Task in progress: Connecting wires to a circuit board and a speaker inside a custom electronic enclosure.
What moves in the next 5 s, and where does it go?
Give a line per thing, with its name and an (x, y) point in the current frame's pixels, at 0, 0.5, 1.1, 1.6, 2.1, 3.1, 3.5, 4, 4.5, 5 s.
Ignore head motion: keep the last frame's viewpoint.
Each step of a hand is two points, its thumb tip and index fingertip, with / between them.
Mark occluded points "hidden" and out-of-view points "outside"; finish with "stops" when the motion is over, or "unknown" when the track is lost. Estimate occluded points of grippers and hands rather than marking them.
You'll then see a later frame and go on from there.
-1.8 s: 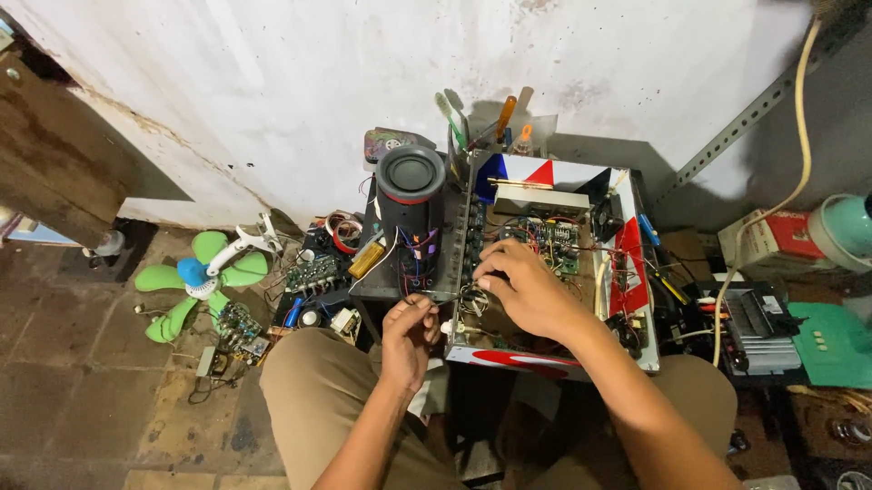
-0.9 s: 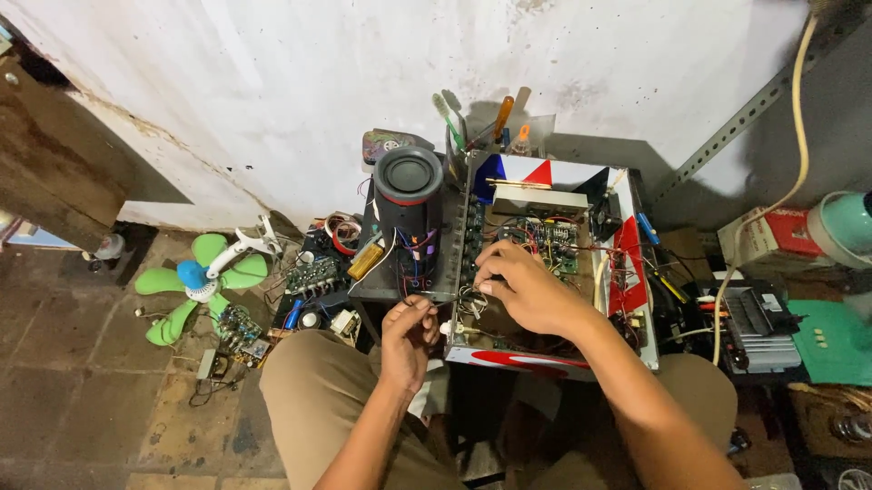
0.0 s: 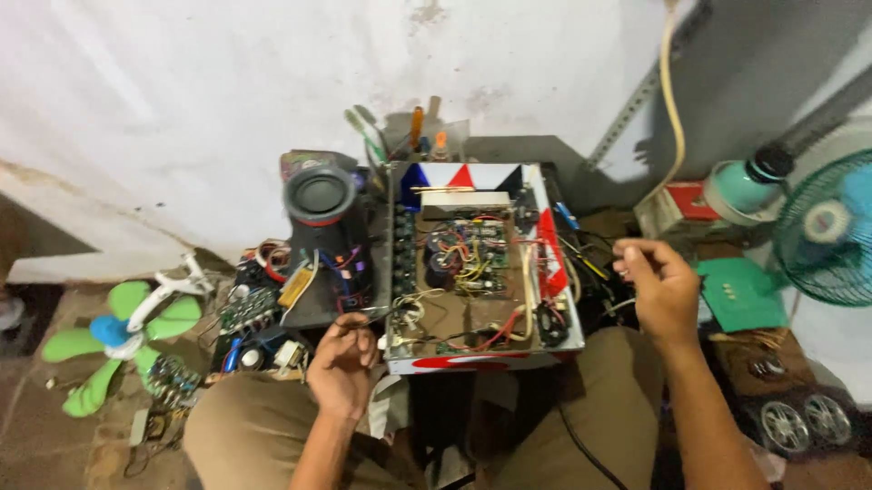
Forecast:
thin black cable: (373, 318) (368, 315) (368, 319) (361, 319) stops
left hand: (350, 340)/(361, 317) (353, 335)/(365, 322) (377, 331)/(378, 323) (373, 303)/(376, 297) (377, 295)/(381, 290) (376, 294)/(381, 289) (376, 293)/(381, 289) (376, 293)/(381, 290) (378, 294)/(382, 290) (375, 290)/(381, 275)
right hand: (629, 259)/(621, 252) (635, 333)/(633, 326) (628, 330)/(628, 325) stops

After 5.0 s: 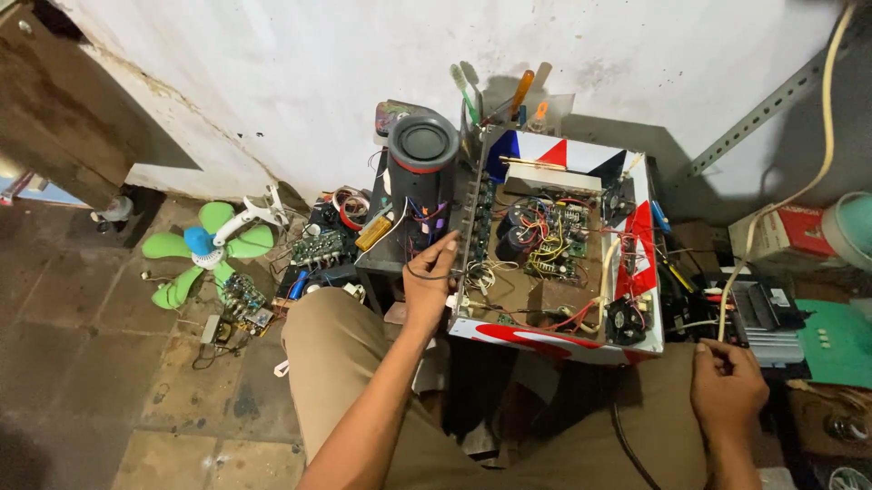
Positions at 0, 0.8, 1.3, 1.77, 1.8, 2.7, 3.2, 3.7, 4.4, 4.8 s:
thin black cable: (426, 278) (428, 275) (427, 278) (429, 279) (428, 279) (427, 281) (428, 280) (427, 282) (441, 282) (441, 291)
left hand: (452, 249)/(459, 236) (453, 245)/(461, 232) (459, 238)/(461, 249) (460, 237)/(462, 243) (460, 237)/(462, 243) (457, 252)/(461, 254) (458, 254)/(461, 254) (459, 258)/(457, 259) (453, 287)/(456, 290) (450, 295)/(454, 300)

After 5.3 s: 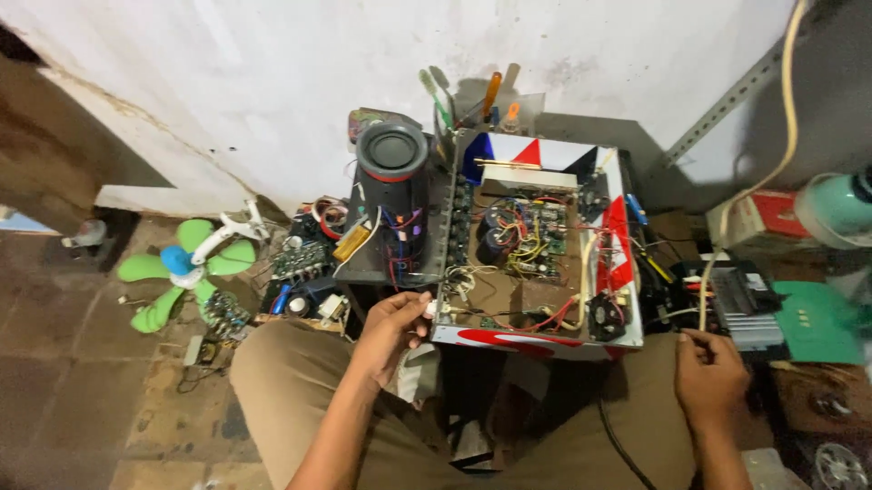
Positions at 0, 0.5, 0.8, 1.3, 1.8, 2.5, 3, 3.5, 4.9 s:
thin dark wire with bare ends: hidden hidden hidden hidden (662, 256) (665, 234) (652, 240) (651, 239) (647, 231)
left hand: (424, 299)/(429, 305) (425, 299)/(433, 302) (423, 297)/(431, 300) (423, 297)/(432, 300) (423, 296)/(432, 302) (417, 300)/(427, 301) (418, 296)/(429, 301) (417, 300)/(429, 300) (615, 218)/(611, 214)
right hand: (686, 340)/(690, 336) (688, 341)/(691, 336) (688, 342)/(690, 338) (687, 340)/(690, 335) (691, 271)/(697, 261) (664, 239)/(667, 226) (654, 239)/(655, 240) (656, 240)/(656, 241) (662, 236)/(653, 236)

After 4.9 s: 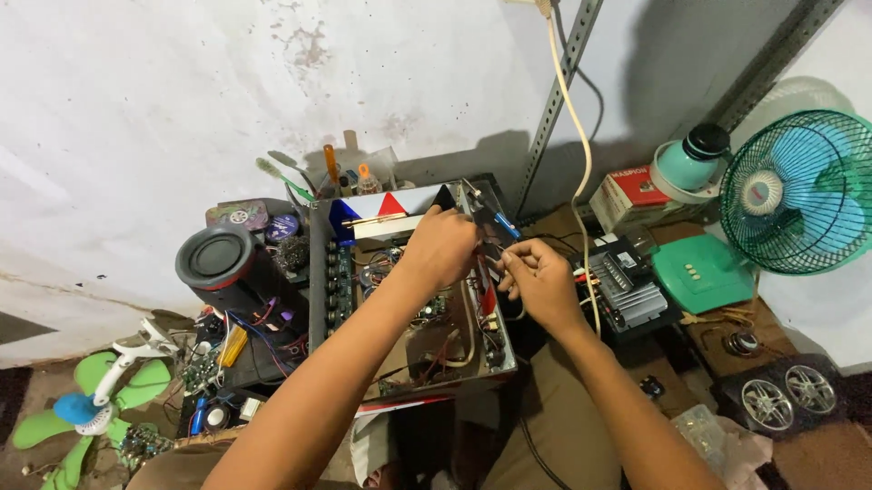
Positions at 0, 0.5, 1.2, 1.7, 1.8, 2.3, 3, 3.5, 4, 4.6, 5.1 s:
thin dark wire with bare ends: (497, 253) (491, 258) (476, 249) (476, 251) (476, 251) (482, 249) (488, 247) (491, 250) (492, 246) (501, 250) (494, 246)
left hand: (468, 249)/(465, 246) (470, 253)/(465, 249) (463, 251)/(463, 248) (466, 255)/(469, 251) (466, 255)/(468, 252) (466, 253)/(464, 252) (478, 240)/(480, 247) (481, 243)/(483, 242) (481, 248)/(484, 241) (494, 249)/(487, 233) (485, 243)/(486, 236)
right hand: (507, 256)/(502, 257) (504, 261)/(502, 252) (485, 258)/(482, 250) (484, 254)/(483, 248) (485, 253)/(483, 248) (492, 250)/(489, 245) (494, 252)/(492, 245) (501, 258)/(499, 249) (501, 253)/(495, 246) (510, 258)/(498, 253) (501, 254)/(500, 247)

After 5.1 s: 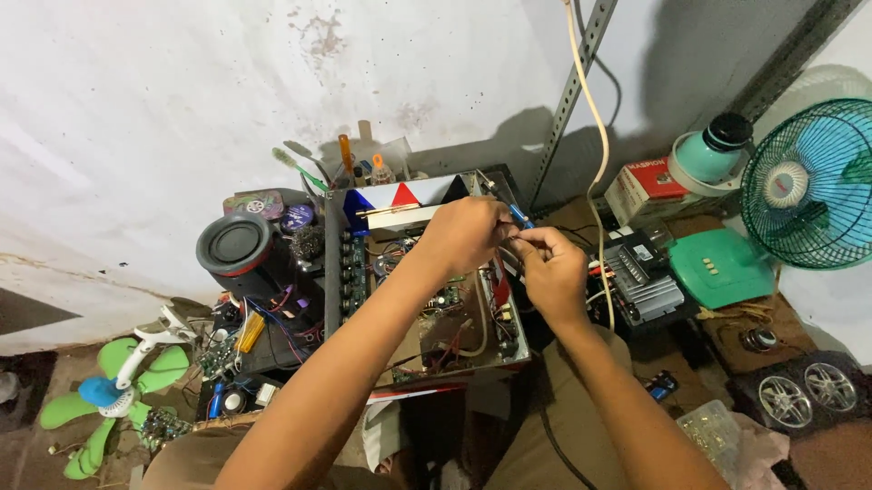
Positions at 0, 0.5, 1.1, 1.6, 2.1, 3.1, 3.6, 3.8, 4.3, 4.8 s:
thin dark wire with bare ends: (512, 237) (519, 234) (525, 233) (532, 231) (536, 232) (532, 244) (522, 253) (518, 252) (510, 253) (503, 245)
left hand: (503, 233)/(504, 227) (508, 236)/(511, 226) (510, 237)/(517, 225) (523, 232)/(531, 221) (533, 236)/(533, 218) (524, 185)/(499, 197) (177, 272)/(218, 283) (152, 378)/(179, 370) (203, 428)/(226, 427) (223, 415)/(233, 421)
right hand: (519, 245)/(518, 238) (528, 243)/(515, 241) (524, 242)/(519, 238) (528, 244)/(518, 249) (536, 242)/(527, 244) (535, 251)/(535, 247) (529, 267)/(528, 258) (524, 269)/(524, 259) (519, 266)/(518, 257) (513, 258)/(506, 252)

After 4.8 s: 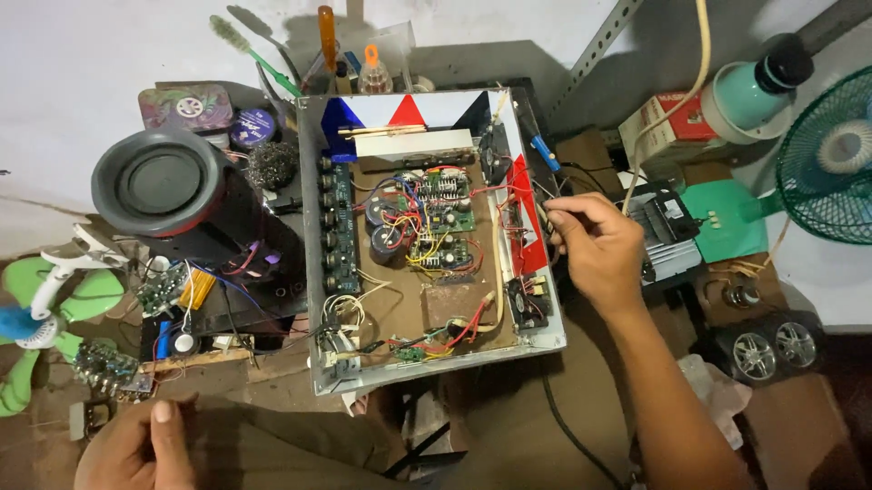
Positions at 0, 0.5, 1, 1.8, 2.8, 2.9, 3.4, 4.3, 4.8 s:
thin dark wire with bare ends: (545, 199) (536, 194) (537, 194) (540, 195) (542, 175) (542, 175) (543, 172) stops
thin red wire: (499, 188) (499, 188) (499, 188) (516, 184) (514, 178) stops
left hand: (166, 408)/(181, 410) (163, 409)/(180, 411) (154, 418)/(174, 416) (506, 189)/(513, 178) (529, 182)/(535, 180) (527, 182)/(537, 182) (532, 181)/(537, 177) (536, 175)/(537, 172) (536, 174)/(534, 174)
right hand: (556, 218)/(549, 210) (547, 210)/(543, 195) (552, 207)/(544, 194) (553, 206)/(549, 193) (548, 187)/(545, 168) (548, 186)/(546, 169) (548, 188)/(550, 166) (547, 190)/(556, 169) (549, 187)/(556, 171)

